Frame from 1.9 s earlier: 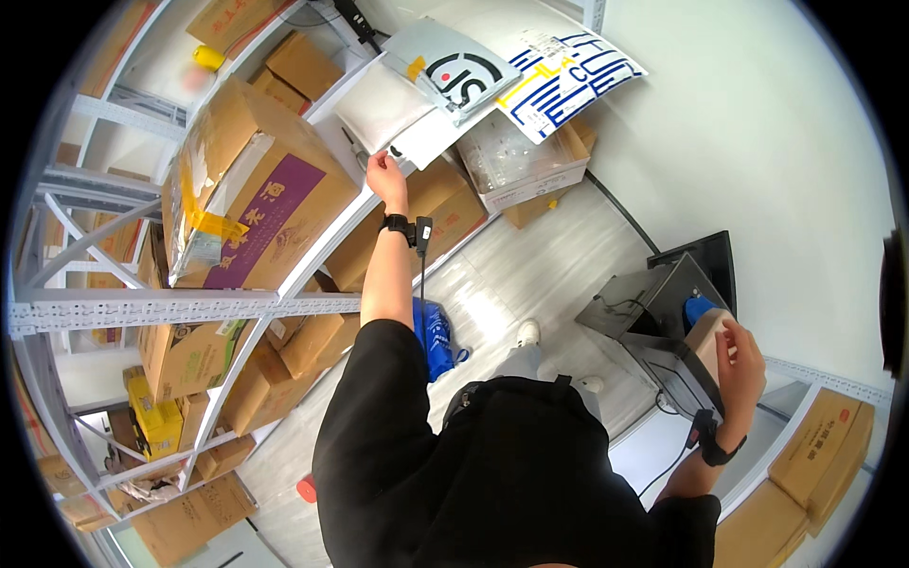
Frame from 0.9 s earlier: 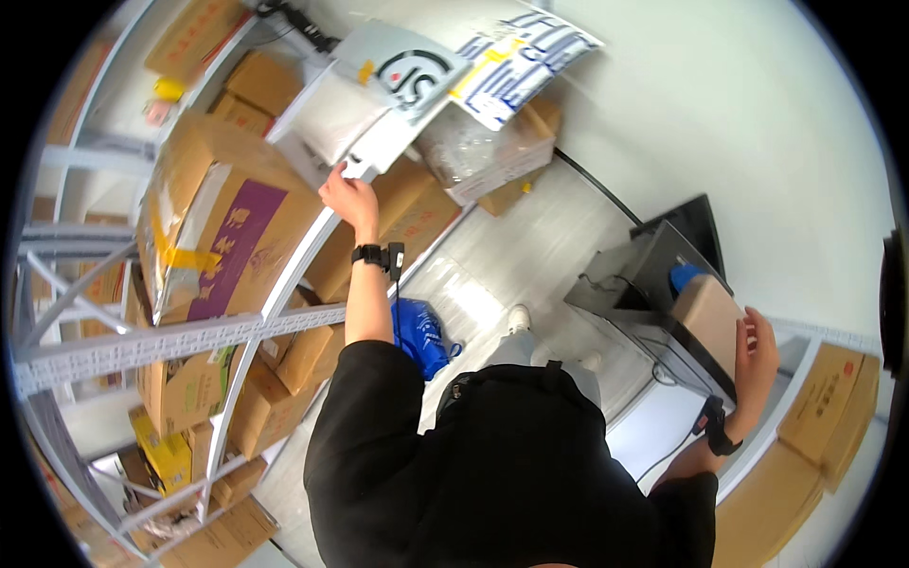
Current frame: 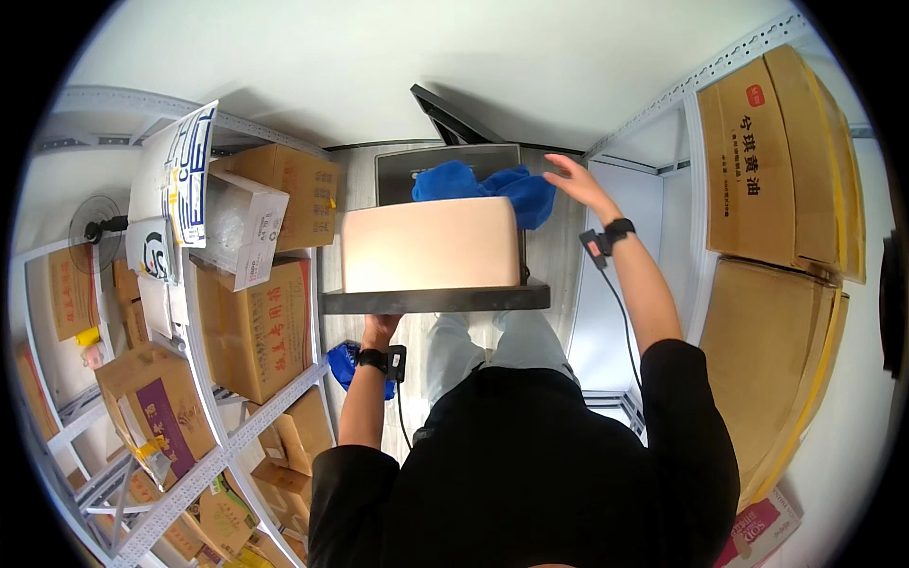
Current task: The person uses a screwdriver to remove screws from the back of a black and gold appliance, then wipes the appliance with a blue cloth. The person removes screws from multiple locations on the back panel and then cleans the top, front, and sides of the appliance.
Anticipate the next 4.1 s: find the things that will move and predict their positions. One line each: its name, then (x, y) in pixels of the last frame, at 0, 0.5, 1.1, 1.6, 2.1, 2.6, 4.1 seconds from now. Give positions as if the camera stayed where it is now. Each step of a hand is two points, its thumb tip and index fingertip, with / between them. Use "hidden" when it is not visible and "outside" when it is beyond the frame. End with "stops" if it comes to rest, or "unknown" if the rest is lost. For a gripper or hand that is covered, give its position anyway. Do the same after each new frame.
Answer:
blue cloth: (486, 187) (486, 187) (487, 210) (481, 211) (472, 193) (432, 175) (487, 155)
left hand: (372, 286)/(390, 279) (369, 310)/(383, 295) (314, 303)/(331, 282) (334, 290)/(327, 272) (349, 272)/(340, 251) (346, 278)/(338, 256) unknown
right hand: (544, 175)/(547, 155) (497, 183)/(496, 144) (512, 218)/(498, 206) (475, 217)/(454, 205) (457, 214)/(440, 199) (406, 195)/(391, 176) (491, 160)/(475, 129)

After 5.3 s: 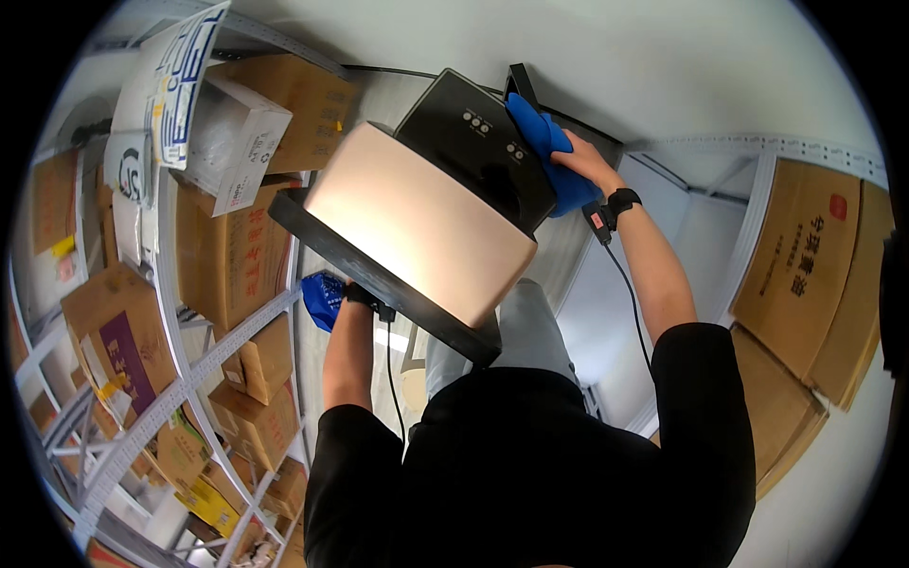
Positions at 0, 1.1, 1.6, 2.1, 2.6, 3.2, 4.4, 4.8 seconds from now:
black and gold water dispenser: (438, 203) (437, 164) (440, 167) (443, 173) (448, 180) (460, 175) (439, 172) (432, 168)
blue cloth: (551, 156) (563, 199) (583, 164) (604, 245) (569, 214) (595, 160) (533, 187) (505, 182)
black dispenser cabinet door: (520, 84) (520, 84) (520, 84) (520, 84) (606, 204) (558, 138) hidden hidden
right hand: (551, 155)/(552, 135) (573, 196)/(573, 185) (609, 148)/(603, 138) (622, 232)/(611, 229) (574, 215)/(573, 204) (594, 170)/(593, 150) (476, 205)/(455, 188) (441, 206)/(425, 193)

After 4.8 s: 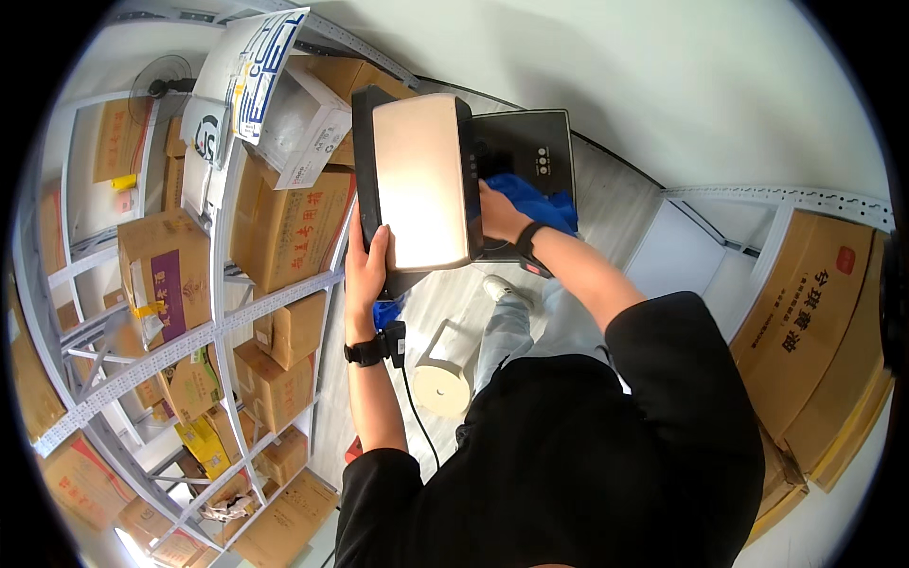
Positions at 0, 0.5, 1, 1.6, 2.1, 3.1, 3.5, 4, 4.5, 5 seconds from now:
blue cloth: (533, 207) (553, 155) (548, 124) (551, 208) (553, 233) (511, 140) (421, 179) (477, 125) (493, 236) (491, 264)
left hand: (382, 230)/(361, 203) (383, 227)/(364, 199) (378, 232)/(361, 202) (390, 219)/(366, 189) (391, 216)/(369, 187) (391, 216)/(368, 186) (389, 216)/(373, 189) (389, 216)/(371, 187) (380, 218)/(363, 192) (378, 218)/(365, 193)
right hand: (472, 219)/(460, 205) (550, 164)/(533, 144) (511, 134)/(488, 120) (541, 227)/(529, 207) (527, 238)/(510, 218) (534, 156)/(512, 120) (417, 214)/(391, 202) (435, 78)/(425, 72) (479, 164)/(456, 170) (481, 181)/(456, 191)

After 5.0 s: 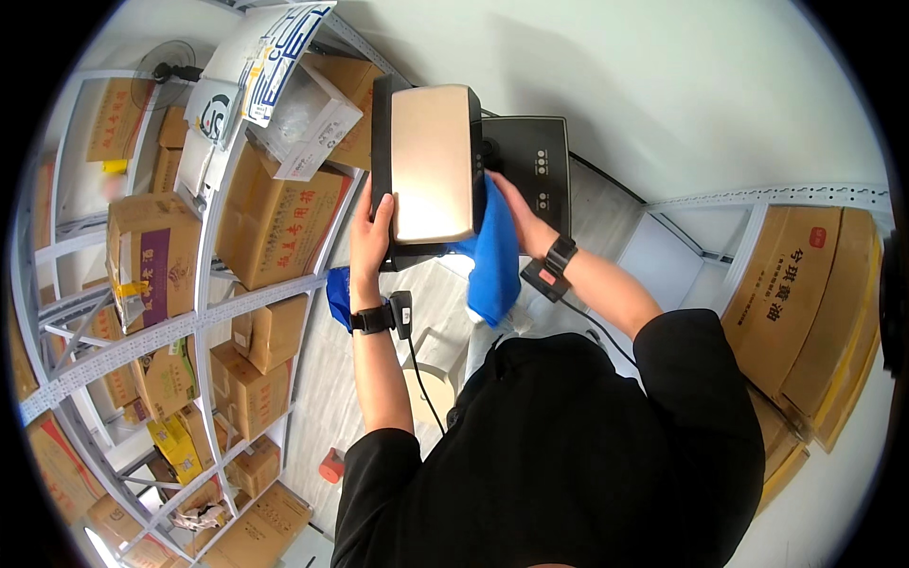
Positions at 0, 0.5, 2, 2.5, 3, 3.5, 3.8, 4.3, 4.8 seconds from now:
blue cloth: (493, 248) (518, 221) (505, 277) (512, 309) (490, 319) (509, 270) (544, 251) (535, 246) (491, 251)
left hand: (390, 196)/(377, 174) (394, 196)/(376, 171) (423, 287)/(429, 273) (501, 323)/(515, 315) (480, 313)/(483, 286) (415, 261)/(422, 253) (392, 191)/(394, 179) (375, 204)/(374, 189) (377, 202)/(378, 188)
right hand: (489, 170)/(463, 179) (515, 168)/(509, 158) (498, 280)/(515, 256) (527, 320)/(540, 301) (494, 334)/(530, 317) (515, 276)/(531, 274) (551, 255)/(565, 253) (551, 251)/(548, 244) (475, 251)/(494, 251)

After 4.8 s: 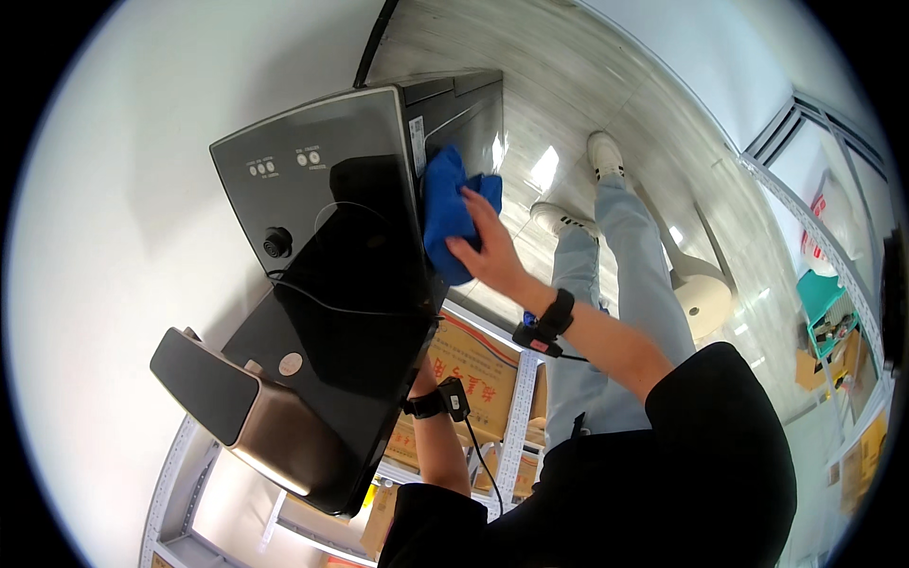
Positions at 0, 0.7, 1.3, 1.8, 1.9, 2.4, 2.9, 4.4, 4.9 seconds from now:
blue cloth: (453, 210) (453, 121) (464, 129) (482, 134) (491, 137) (466, 66) (502, 152) (465, 94) (455, 59)
left hand: (394, 341)/(379, 335) (399, 331)/(386, 326) (399, 297)/(387, 292) (413, 291)/(397, 284) (407, 308)/(399, 280) (433, 272)/(395, 268) (450, 247)/(389, 264) (444, 255)/(425, 260) (444, 239)/(423, 265)
right hand: (446, 243)/(456, 201) (450, 119)/(457, 104) (457, 124)/(465, 111) (484, 124)/(484, 117) (492, 120)/(492, 118) (462, 61)/(459, 42) (505, 126)/(498, 128) (453, 82)/(450, 63) (438, 44)/(432, 27)

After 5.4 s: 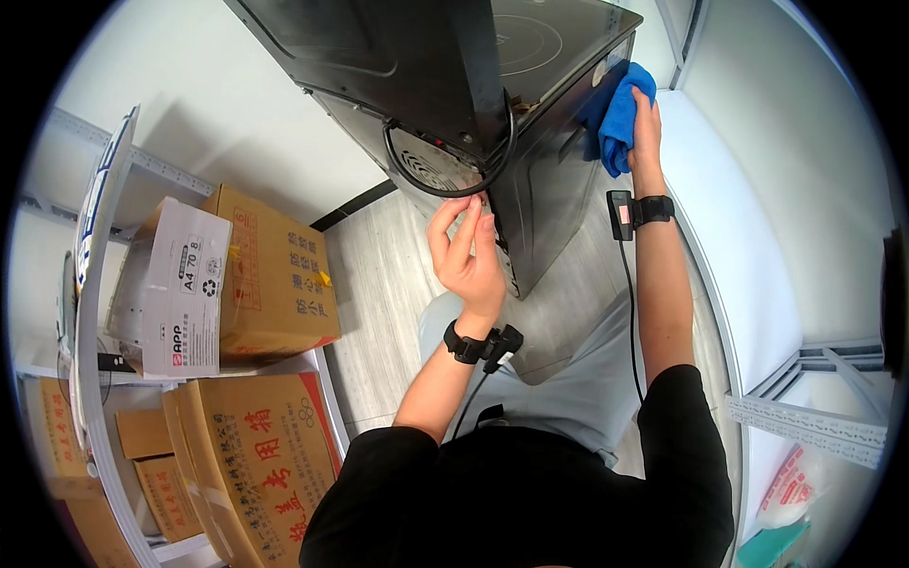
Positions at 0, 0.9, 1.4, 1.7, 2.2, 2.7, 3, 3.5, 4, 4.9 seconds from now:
blue cloth: (623, 118) (623, 117) (623, 118) (623, 118) (624, 119) (627, 117) (625, 117) (625, 120) (625, 122) (613, 145)
left hand: (492, 216)/(476, 196) (476, 209)/(461, 198) (480, 201)/(466, 203) (480, 200)/(465, 198) (482, 197)/(479, 196) (479, 199)/(481, 203) (480, 196)/(482, 204) (500, 216)/(482, 208) (537, 226)/(451, 196) (459, 214)/(405, 167)
right hand: (636, 87)/(630, 88) (636, 87)/(629, 87) (636, 87)/(629, 87) (637, 87)/(630, 87) (637, 88)/(631, 88) (637, 84)/(625, 88) (637, 85)/(624, 88) (637, 86)/(623, 89) (638, 86)/(625, 90) (630, 113)/(625, 113)

